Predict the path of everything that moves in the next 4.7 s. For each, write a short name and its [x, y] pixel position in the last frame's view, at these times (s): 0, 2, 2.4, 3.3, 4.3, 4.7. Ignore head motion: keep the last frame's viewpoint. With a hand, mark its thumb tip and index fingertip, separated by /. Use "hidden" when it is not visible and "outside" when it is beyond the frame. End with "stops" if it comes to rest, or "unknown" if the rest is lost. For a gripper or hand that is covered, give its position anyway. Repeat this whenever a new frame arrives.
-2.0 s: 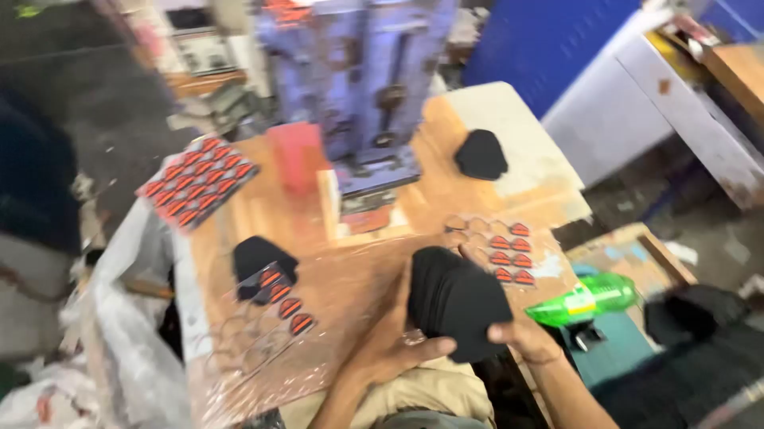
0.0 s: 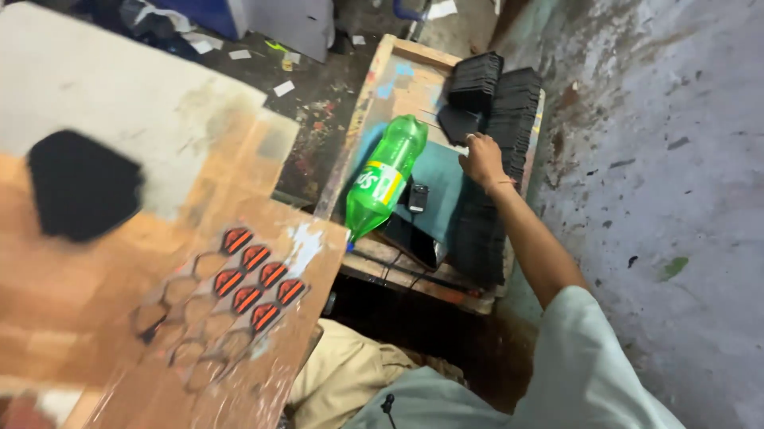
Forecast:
stack of black fabric pieces: [475, 81] [293, 187] outside outside [24, 206] outside
right hand: [456, 156]/[459, 142] [320, 244]/[300, 114] outside outside [15, 186]/[86, 161] [46, 227]/outside

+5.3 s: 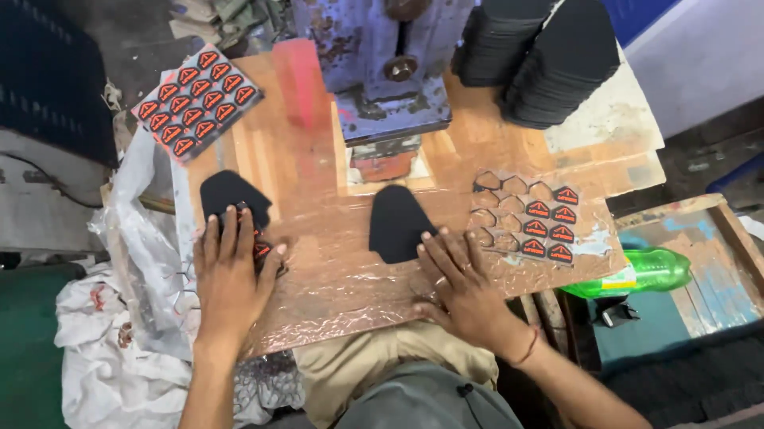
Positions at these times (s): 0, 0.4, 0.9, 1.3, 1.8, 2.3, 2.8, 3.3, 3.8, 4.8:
clear sheet with one row of orange logos: [253, 256] [222, 261] [222, 261] [222, 261] [222, 261] [222, 261] [222, 261] [197, 278] [337, 284] [331, 286]
clear sheet with two rows of orange logos: [525, 217] [525, 217] [525, 217] [587, 229] [370, 177] [368, 171] stops
black fabric piece: [234, 200] [225, 201] [225, 201] [225, 201] [225, 201] [225, 201] [225, 201] [183, 222] [328, 228] [341, 224]
black fabric piece: [400, 224] [383, 167] [385, 165] [376, 165] stops
left hand: [286, 249]/[248, 210] [373, 211]/[355, 162] [375, 213]/[359, 169] [375, 216]/[361, 171] [362, 216]/[354, 169] [360, 209]/[355, 167] [363, 209]/[358, 170] [192, 234]/[160, 227] [338, 223]/[343, 217] [345, 224]/[342, 228]
right hand: [426, 283]/[428, 239] [391, 217]/[399, 162] [412, 209]/[420, 173] [626, 237]/[627, 231] [414, 186]/[411, 157] [413, 167]/[421, 138] [413, 170]/[420, 140] [464, 231]/[464, 209] [349, 245]/[348, 231] [368, 261]/[368, 240]

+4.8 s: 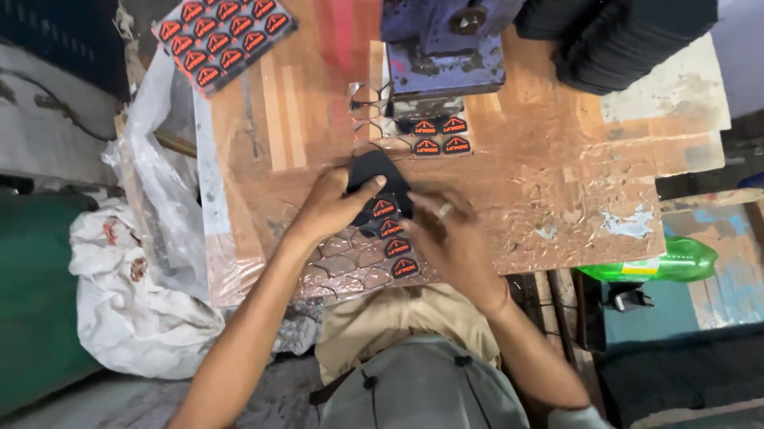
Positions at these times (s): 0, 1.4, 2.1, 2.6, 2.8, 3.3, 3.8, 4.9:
clear sheet with one row of orange logos: [362, 248] [587, 188] [614, 188] [614, 188] [614, 188] [614, 188] [490, 168] [395, 134]
clear sheet with two rows of orange logos: [412, 125] [405, 138] [342, 160] [259, 196] stops
black fabric piece: [420, 124] [401, 126] [329, 126] [268, 164] stops
black fabric piece: hidden hidden outside [422, 126] [428, 122] stops
left hand: [381, 185]/[375, 188] [373, 133]/[318, 72] [343, 159]/[308, 82] [381, 168]/[360, 104] [412, 172]/[404, 119] [408, 173]/[401, 125] [408, 174]/[406, 130] [405, 167]/[407, 126]
right hand: [405, 228]/[408, 205] [647, 150]/[659, 136] [654, 76]/[672, 62] [436, 193]/[446, 135] [445, 176]/[451, 122] [508, 196]/[542, 177] [523, 196]/[513, 186] [446, 139]/[451, 124]

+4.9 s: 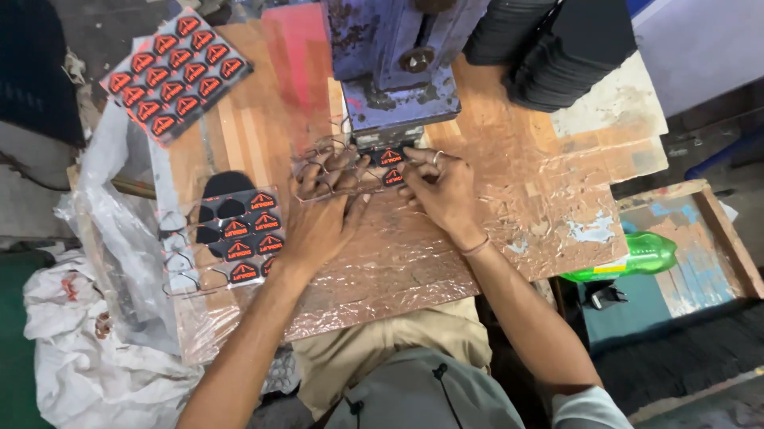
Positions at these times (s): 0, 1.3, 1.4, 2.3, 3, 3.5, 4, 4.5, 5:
clear sheet with one row of orange logos: [352, 167] [350, 166] [350, 166] [350, 166] [353, 168] [351, 167] [230, 243] [185, 268] [228, 252]
clear sheet with two rows of orange logos: [224, 241] [292, 274] [341, 252] [403, 302] [529, 185] [535, 184] stops
black fabric piece: [229, 207] [263, 251] [318, 227] [228, 234] hidden hidden hidden hidden hidden
black fabric piece: [382, 155] [382, 155] [382, 155] [382, 155] [372, 148] [361, 141] [238, 200] [234, 196] [253, 189]
black fabric piece: hidden hidden hidden hidden hidden [574, 18] [405, 221] [404, 210] [404, 210]
black fabric piece: hidden hidden hidden hidden hidden hidden [219, 288] [270, 318] [385, 237]
left hand: [366, 197]/[363, 158] [282, 274]/[251, 241] [334, 247]/[310, 211] [212, 233]/[180, 197] [372, 148]/[327, 82] [365, 144]/[344, 92] [241, 231]/[207, 175] [250, 185]/[222, 156] [281, 189]/[257, 160]
right hand: [403, 166]/[406, 151] [386, 273]/[382, 224] [372, 258]/[372, 217] [450, 299]/[454, 282] [579, 177]/[591, 161] [593, 67]/[606, 38] [425, 276]/[415, 260] [353, 315]/[347, 292] [442, 260]/[437, 249]

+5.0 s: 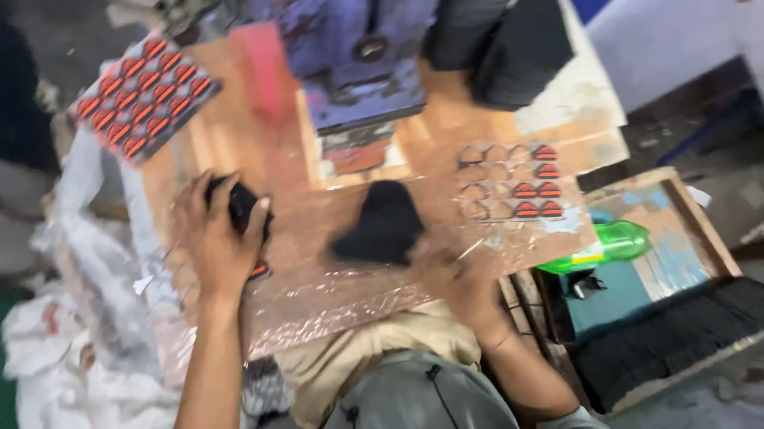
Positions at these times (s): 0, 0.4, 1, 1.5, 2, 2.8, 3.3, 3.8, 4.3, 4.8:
clear sheet with one row of orange logos: [215, 268] [204, 272] [198, 263] [198, 263] [198, 263] [198, 263] [198, 263] [198, 263] [220, 257] [326, 300]
clear sheet with two rows of orange logos: [510, 184] [510, 184] [510, 184] [510, 184] [589, 202] [346, 141] [345, 145] stops
black fabric piece: [236, 205] [242, 210] [227, 219] [227, 219] [227, 219] [227, 219] [227, 219] [227, 219] [226, 216] [307, 258]
black fabric piece: [392, 214] [392, 214] [356, 150] [364, 152] stops
black fabric piece: [368, 242] [457, 133] stops
left hand: [264, 204]/[239, 177] [267, 209]/[240, 181] [350, 191]/[334, 149] [355, 195]/[343, 157] [353, 198]/[345, 160] [350, 202]/[341, 163] [352, 201]/[341, 160] [353, 204]/[343, 162] [260, 231]/[197, 177] [320, 276]/[303, 239]
right hand: [425, 261]/[420, 250] [489, 176]/[512, 156] [381, 203]/[378, 150] [382, 193]/[383, 151] [617, 213]/[623, 212] [393, 147]/[392, 128] [397, 159]/[400, 128] [397, 160]/[400, 131] [420, 199]/[418, 174] [340, 279]/[334, 250]

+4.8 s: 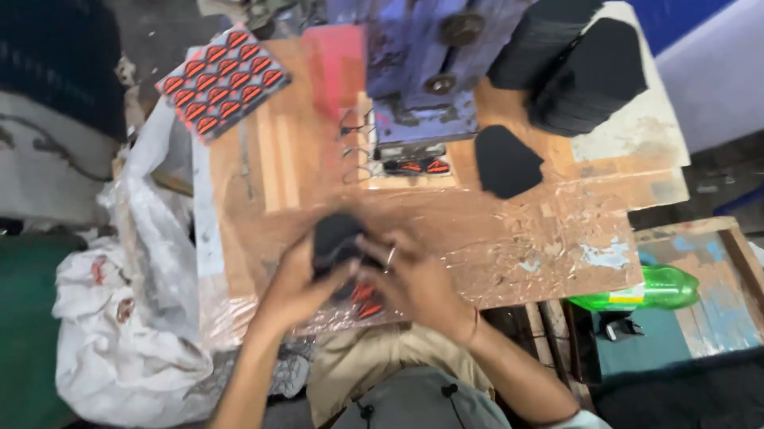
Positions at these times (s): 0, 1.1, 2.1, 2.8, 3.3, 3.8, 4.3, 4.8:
clear sheet with one row of orange logos: [352, 292] [539, 232] [583, 216] [583, 216] [583, 216] [513, 221] [381, 136] [374, 136]
clear sheet with two rows of orange logos: [396, 155] [396, 155] [379, 142] [263, 193] stops
black fabric piece: [406, 166] [406, 166] [359, 119] [272, 190] stops
black fabric piece: [507, 162] [507, 162] [508, 125] [408, 147] stops
left hand: [348, 266]/[336, 227] [172, 210]/[127, 197] [377, 149]/[343, 80] [392, 190]/[367, 134] [401, 196]/[390, 148] stops
right hand: [368, 274]/[366, 244] [600, 201]/[592, 199] [530, 172]/[521, 160] [422, 198]/[427, 144] [456, 207]/[458, 170] [563, 245]/[559, 229] [435, 151]/[433, 132] [425, 156]/[427, 145]

